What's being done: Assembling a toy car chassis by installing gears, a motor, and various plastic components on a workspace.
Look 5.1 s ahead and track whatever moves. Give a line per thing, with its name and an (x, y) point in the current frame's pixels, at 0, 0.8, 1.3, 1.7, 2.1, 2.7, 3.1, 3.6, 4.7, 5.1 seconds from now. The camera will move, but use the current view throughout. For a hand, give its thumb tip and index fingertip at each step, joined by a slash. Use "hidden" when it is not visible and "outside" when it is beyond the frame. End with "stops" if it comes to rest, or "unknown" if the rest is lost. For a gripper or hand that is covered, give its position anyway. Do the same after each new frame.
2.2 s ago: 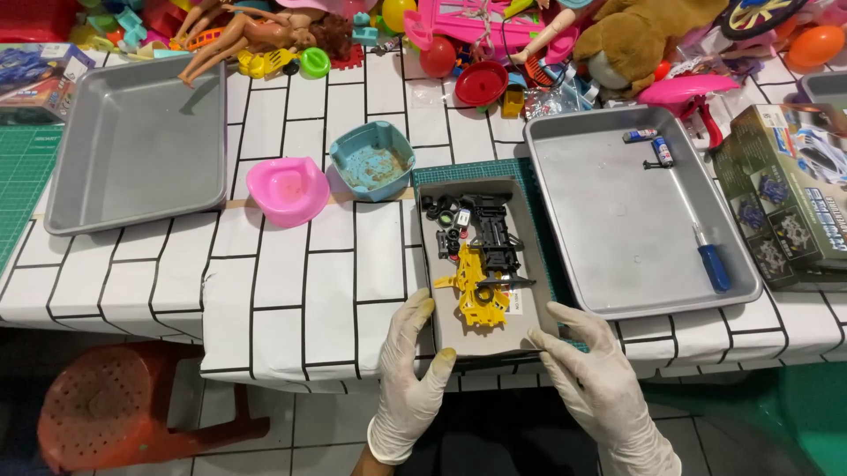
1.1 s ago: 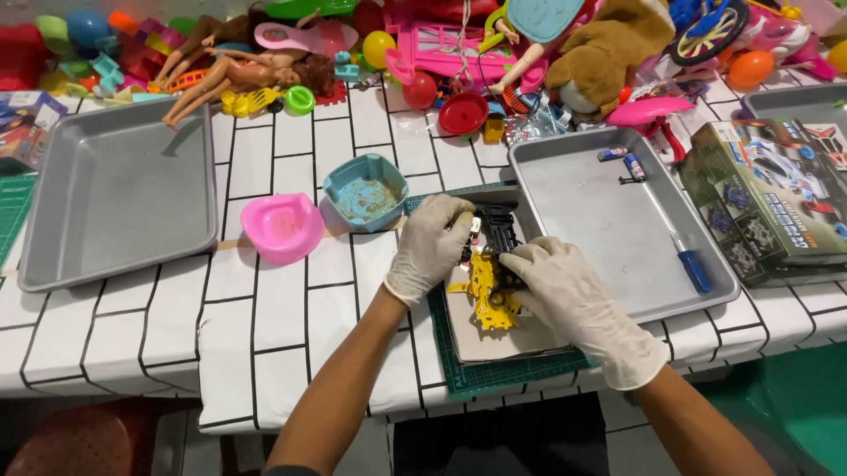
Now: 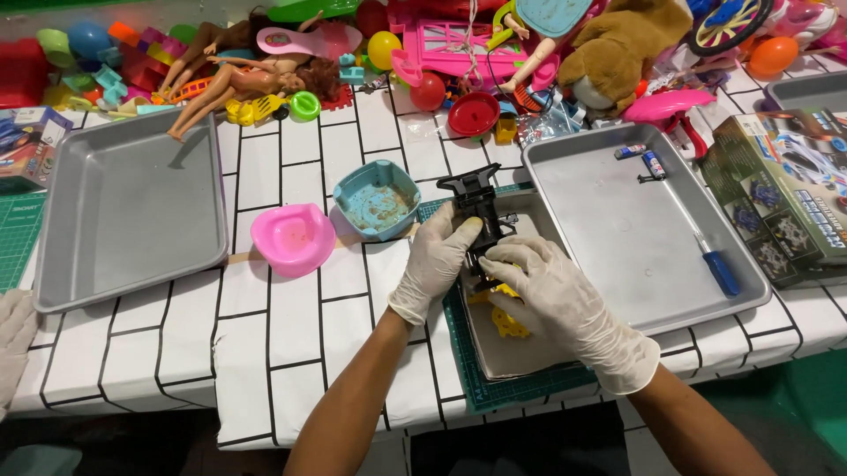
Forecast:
black toy car chassis: (479, 222) (445, 207) (438, 220) (434, 213) (421, 200) (410, 198) (409, 201) (433, 230) (470, 254) (478, 252)
left hand: (485, 215)/(484, 197) (439, 206)/(432, 195) (423, 202)/(418, 188) (423, 202)/(416, 184) (411, 192)/(407, 176) (409, 192)/(401, 176) (407, 195)/(402, 180) (462, 216)/(462, 198) (489, 244)/(497, 235) (499, 246)/(502, 228)
right hand: (490, 293)/(486, 267) (533, 241)/(524, 230) (498, 249)/(497, 229) (521, 204)/(513, 183) (509, 231)/(497, 221) (515, 253)/(503, 250) (493, 265)/(497, 266) (513, 233)/(516, 225) (508, 215)/(510, 209) (505, 209)/(500, 205)

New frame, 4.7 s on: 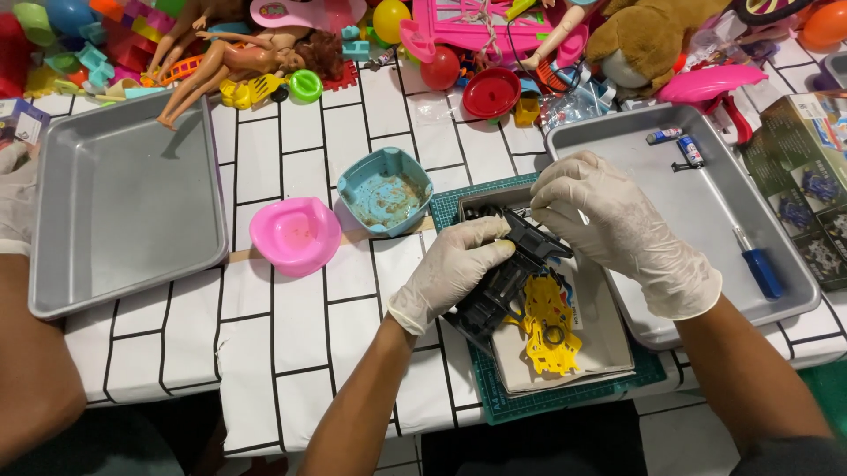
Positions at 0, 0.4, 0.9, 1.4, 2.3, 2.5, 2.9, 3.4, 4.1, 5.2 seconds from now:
black toy car chassis: (506, 278) (511, 276) (513, 257) (510, 258) (532, 226) (570, 277) (550, 266) (524, 247) stops
left hand: (515, 247)/(523, 236) (526, 249)/(529, 228) (517, 237)/(519, 205) (512, 223)/(511, 201) (431, 215)/(482, 178) (528, 254)/(547, 221) (538, 265)/(538, 210) (515, 237)/(513, 191) (520, 230)/(516, 230) (505, 242)/(494, 190)
right hand: (535, 214)/(538, 207) (532, 207)/(528, 203) (526, 214)/(510, 197) (517, 221)/(507, 206) (597, 199)/(598, 185) (574, 208)/(570, 199) (545, 199)/(542, 190) (535, 215)/(518, 200) (511, 223)/(514, 215) (518, 219)/(509, 205)

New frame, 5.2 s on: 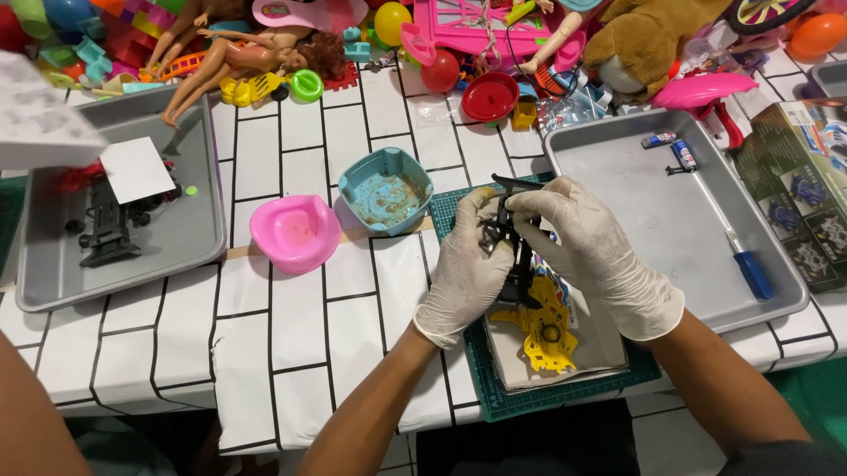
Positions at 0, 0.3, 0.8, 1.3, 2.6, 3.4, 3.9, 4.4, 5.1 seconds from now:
black toy car chassis: (516, 243) (514, 248) (513, 251) (512, 251) (509, 238) (456, 203) stops
left hand: (504, 239)/(494, 189) (504, 238)/(494, 187) (509, 232)/(496, 192) (511, 228)/(494, 191) (504, 233)/(489, 185) (443, 199)/(417, 157) (439, 200)/(411, 157) (445, 201)/(417, 159) (447, 199)/(421, 159)
right hand: (517, 218)/(508, 204) (515, 226)/(510, 208) (528, 210)/(522, 207) (540, 219)/(509, 218) (544, 227)/(531, 210) (553, 278)/(540, 266) (522, 259)/(527, 255) (520, 262)/(516, 247) (506, 262)/(503, 261)

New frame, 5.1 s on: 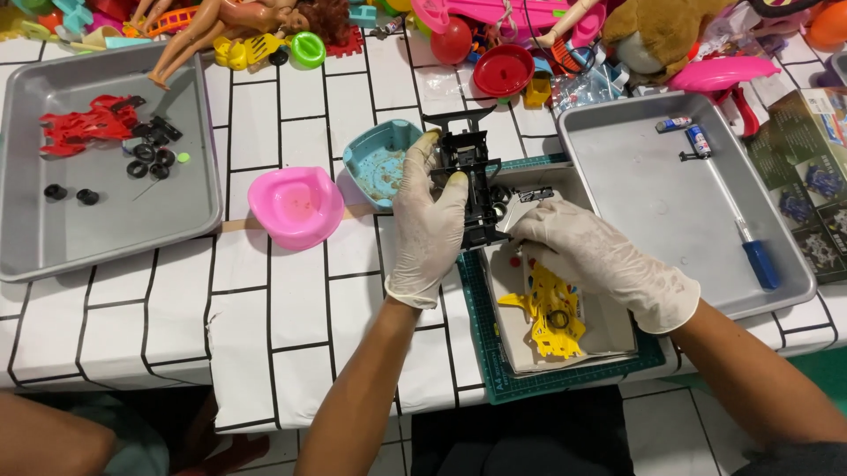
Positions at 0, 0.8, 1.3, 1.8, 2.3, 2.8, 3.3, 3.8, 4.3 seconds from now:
black toy car chassis: (470, 180) (474, 181) (476, 181) (474, 182) (501, 200) (509, 204) stops
left hand: (464, 175)/(436, 130) (467, 177)/(444, 133) (466, 176)/(443, 132) (463, 177)/(438, 132) (490, 191)/(472, 144) (502, 201)/(487, 156) stops
right hand: (518, 243)/(514, 243) (508, 251)/(512, 242) (512, 252)/(509, 246) (527, 252)/(532, 248) (539, 177)/(554, 170) (523, 174)/(522, 174) (526, 182)/(521, 184) (525, 187)/(518, 180) (529, 201)/(524, 179)

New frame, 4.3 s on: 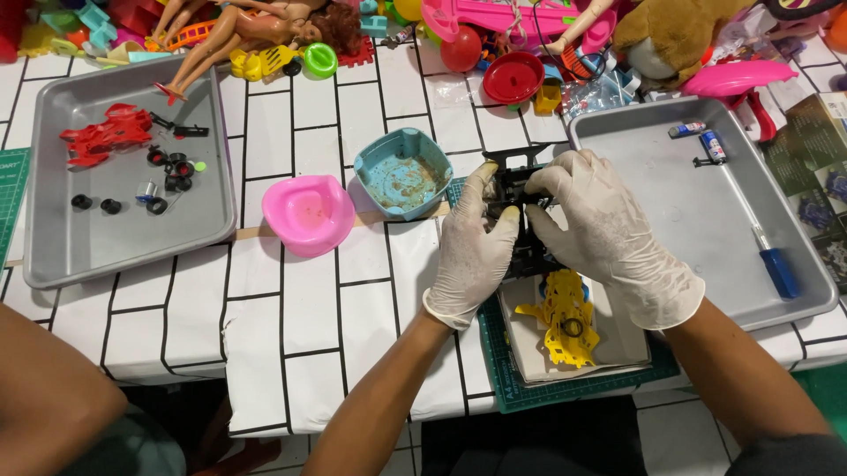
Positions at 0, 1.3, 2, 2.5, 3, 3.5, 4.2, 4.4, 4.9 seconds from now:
black toy car chassis: (519, 212) (522, 213) (523, 213) (525, 213) (508, 205) (499, 259) (461, 300) (463, 304) (468, 305)
left hand: (512, 209)/(494, 162) (513, 211)/(496, 163) (514, 209)/(495, 164) (517, 211)/(499, 165) (496, 200)/(475, 155) (492, 244)/(467, 193) (450, 286)/(436, 259) (455, 289)/(445, 261) (467, 287)/(437, 261)
right hand: (537, 210)/(532, 188) (535, 206)/(528, 190) (537, 205)/(530, 191) (533, 202)/(533, 193) (591, 261)/(591, 240) (616, 319)/(610, 291) (621, 317)/(611, 283) (618, 322)/(606, 288) (607, 286)/(604, 267)

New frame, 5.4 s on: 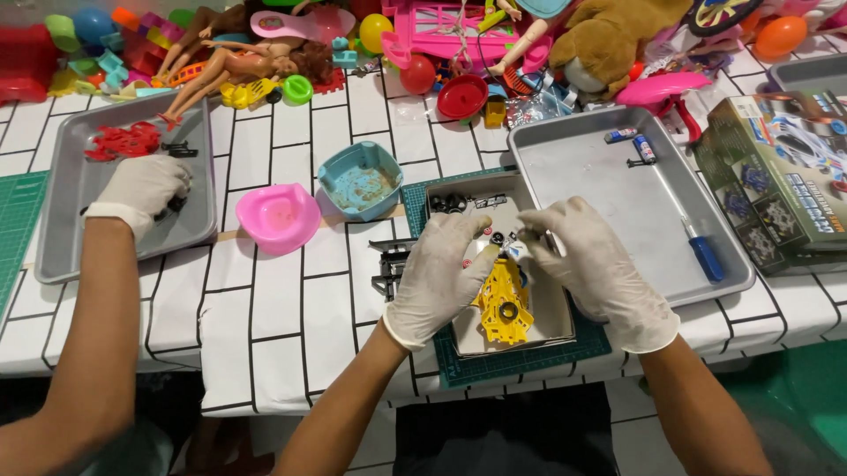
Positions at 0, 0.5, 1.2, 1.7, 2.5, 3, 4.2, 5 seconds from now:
yellow toy car body shell: (503, 303) (503, 303) (503, 303) (503, 303) (503, 306) (514, 262) (486, 293) (473, 260)
small silver motor: (503, 218) (494, 187) (442, 164) (437, 160) (492, 213) (475, 201) (464, 188) (475, 207)
left hand: (494, 251)/(493, 223) (505, 194)/(506, 188) (438, 164)/(440, 160) (434, 163)/(433, 152) (487, 216)/(482, 204) (471, 202)/(467, 199) (459, 191)/(456, 187) (481, 210)/(476, 207)
right hand: (532, 246)/(520, 226) (514, 224)/(526, 185) (509, 252)/(510, 243) (509, 249)/(509, 241) (504, 275)/(504, 264) (535, 228)/(535, 218) (504, 337)/(499, 294) (481, 305)/(486, 272)

